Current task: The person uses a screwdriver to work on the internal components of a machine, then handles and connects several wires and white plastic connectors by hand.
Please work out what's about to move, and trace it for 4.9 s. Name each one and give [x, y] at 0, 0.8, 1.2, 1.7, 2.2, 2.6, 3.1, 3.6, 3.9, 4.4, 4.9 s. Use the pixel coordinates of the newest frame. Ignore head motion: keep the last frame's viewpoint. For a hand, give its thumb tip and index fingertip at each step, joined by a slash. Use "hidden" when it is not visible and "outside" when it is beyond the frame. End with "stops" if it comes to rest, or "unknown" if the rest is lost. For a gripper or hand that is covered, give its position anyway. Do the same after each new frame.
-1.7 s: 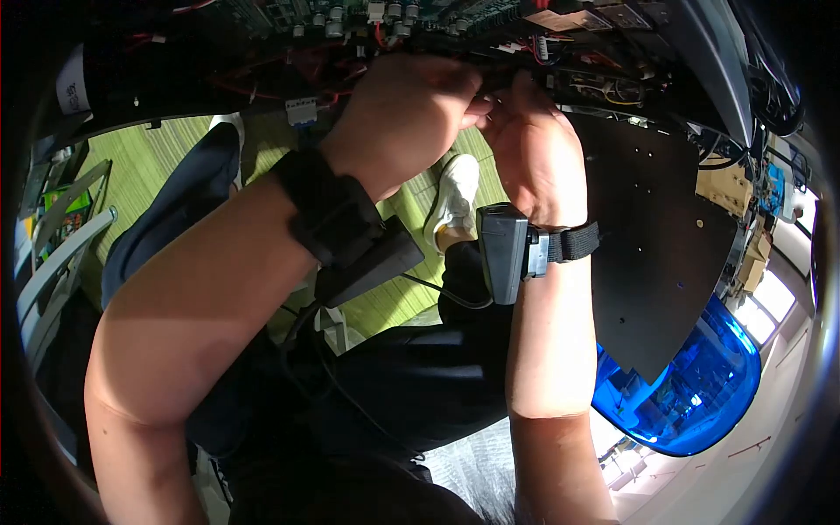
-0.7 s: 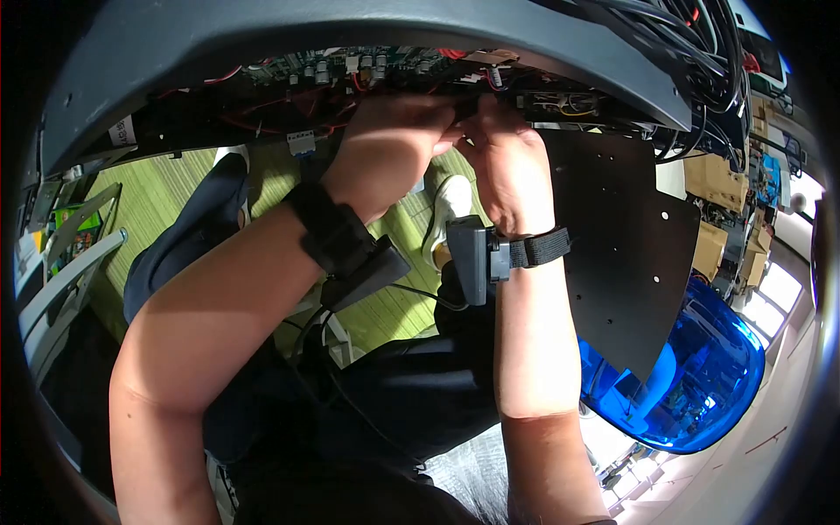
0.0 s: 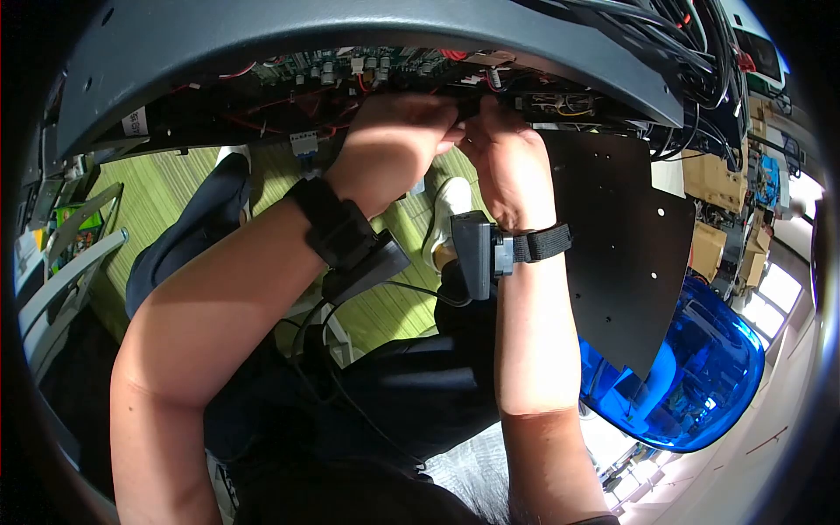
right hand: [489, 100]/[473, 102] [486, 115]/[475, 114] [490, 133]/[475, 114] [482, 122]/[472, 113] [480, 113]/[472, 111] [491, 109]/[474, 109] [486, 101]/[470, 105] stops

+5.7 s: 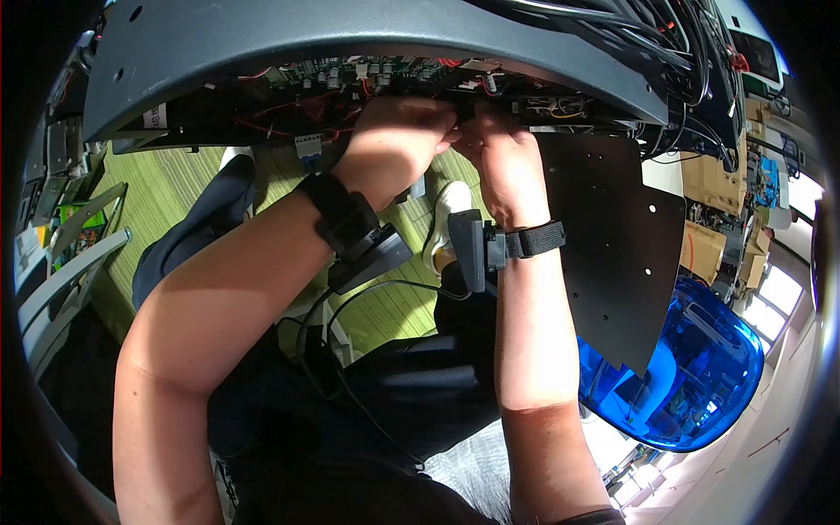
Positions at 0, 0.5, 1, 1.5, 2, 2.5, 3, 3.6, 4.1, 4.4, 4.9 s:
left hand: [453, 117]/[452, 113] [452, 114]/[453, 113] [454, 110]/[457, 118] [453, 117]/[455, 119] [453, 124]/[447, 120] [449, 130]/[440, 133] [453, 119]/[448, 126] [450, 123]/[452, 122] [447, 122]/[450, 119] [452, 114]/[456, 113] [449, 114]/[453, 112]
right hand: [484, 106]/[464, 110] [484, 106]/[464, 110] [490, 119]/[469, 118] [485, 132]/[465, 115] [478, 118]/[463, 116] [483, 110]/[463, 110] stops

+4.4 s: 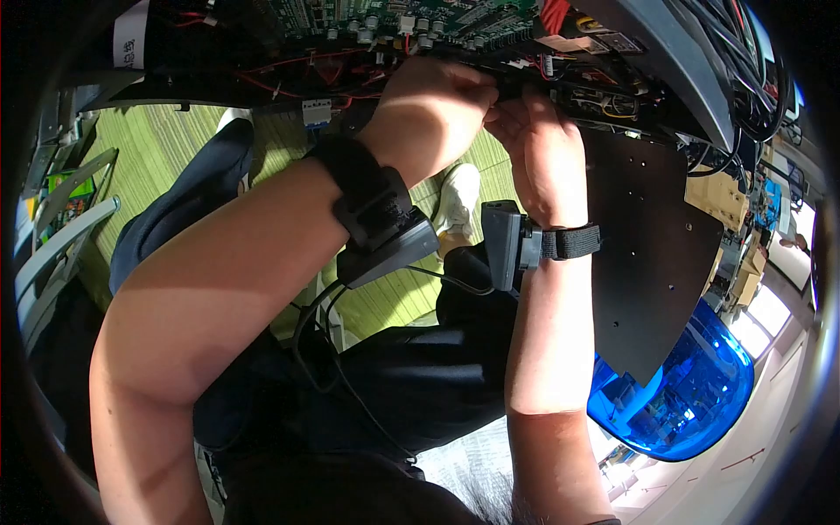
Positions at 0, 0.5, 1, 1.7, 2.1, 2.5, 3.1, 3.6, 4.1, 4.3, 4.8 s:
black cable with connector: [509, 87] [510, 86] [511, 86] [509, 84] [510, 84] [510, 85] [514, 89] [514, 92] [510, 86] [500, 87] [492, 100]
left hand: [498, 92]/[499, 92] [494, 92]/[495, 91] [495, 93]/[496, 91] [492, 89]/[493, 87] [496, 90]/[496, 90] [495, 88]/[495, 89] [497, 88]/[500, 89] [497, 86]/[497, 89] [495, 93]/[498, 94] [490, 93]/[494, 102] [482, 121]/[470, 118]
right hand: [530, 92]/[506, 87] [529, 91]/[507, 85] [530, 91]/[507, 87] [530, 89]/[507, 84] [531, 89]/[507, 85] [531, 90]/[507, 86] [531, 99]/[509, 97] [522, 112]/[504, 103] [530, 86]/[502, 85] [520, 88]/[497, 90] [508, 94]/[491, 95]

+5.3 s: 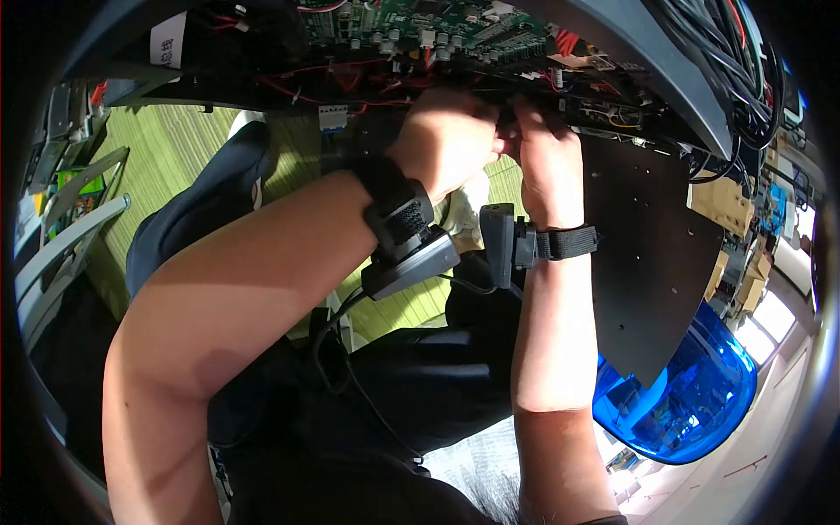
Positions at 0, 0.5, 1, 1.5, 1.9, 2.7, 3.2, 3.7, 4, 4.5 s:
left hand: [495, 129]/[490, 126] [496, 117]/[498, 126] [502, 120]/[501, 124] [500, 119]/[500, 123] [496, 144]/[495, 140] [486, 139]/[486, 151] [496, 118]/[500, 116] [504, 132]/[495, 123] [492, 120]/[492, 119] [495, 115]/[488, 110]
right hand: [521, 102]/[511, 105] [525, 106]/[515, 103] [525, 105]/[515, 102] [525, 106]/[514, 103] [533, 104]/[516, 100] [541, 105]/[515, 105] stops

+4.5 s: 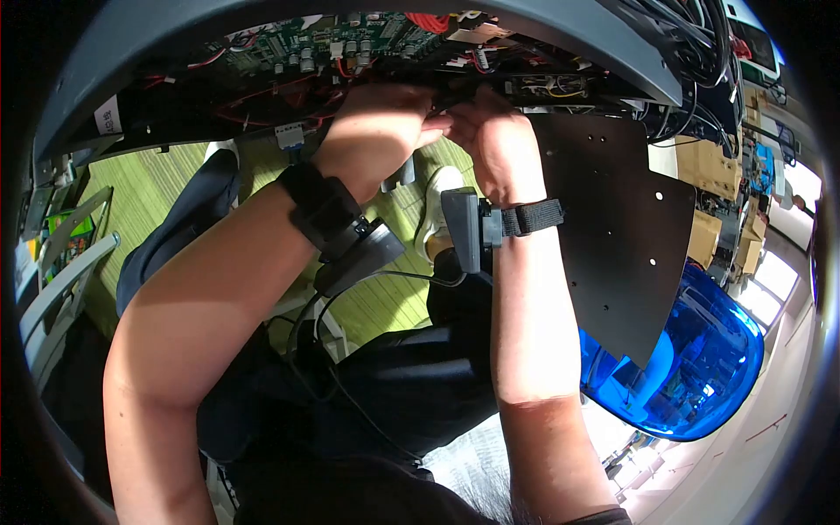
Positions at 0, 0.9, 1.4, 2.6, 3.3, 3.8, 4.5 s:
left hand: [432, 109]/[429, 105] [430, 110]/[431, 109] [433, 103]/[438, 108] [433, 92]/[449, 101] [435, 98]/[439, 110] [447, 114]/[442, 115] [431, 100]/[437, 102]

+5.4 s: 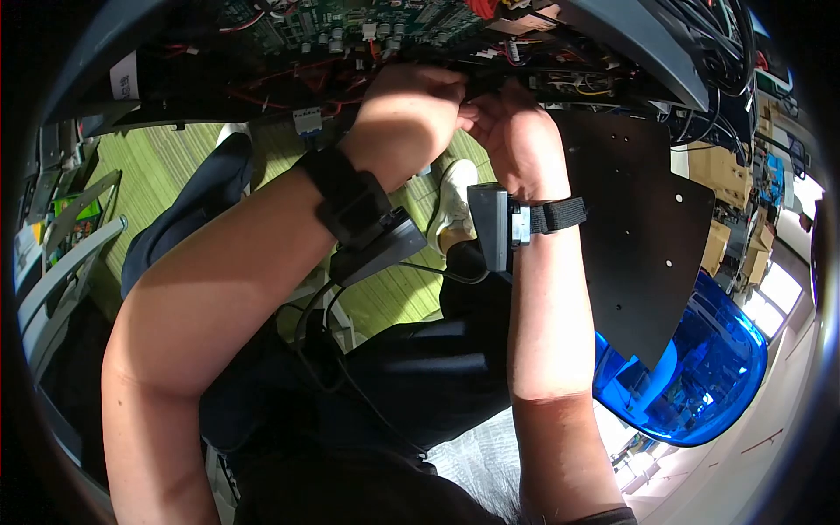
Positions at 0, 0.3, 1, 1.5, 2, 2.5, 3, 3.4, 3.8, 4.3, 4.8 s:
left hand: [464, 87]/[465, 89] [464, 93]/[466, 88] [464, 98]/[466, 91] [461, 88]/[463, 87] [465, 85]/[474, 85] [471, 86]/[469, 81] [475, 86]/[469, 83] [458, 104]/[456, 95] [475, 106]/[465, 99] [469, 107]/[462, 101] [469, 91]/[467, 89]
right hand: [512, 81]/[479, 81] [514, 81]/[480, 79] [510, 80]/[476, 77] [510, 79]/[476, 76] [503, 93]/[485, 86] [492, 104]/[478, 96] [481, 100]/[469, 101] [489, 109]/[473, 99] [490, 101]/[476, 90] [496, 96]/[480, 89] [501, 89]/[481, 87]

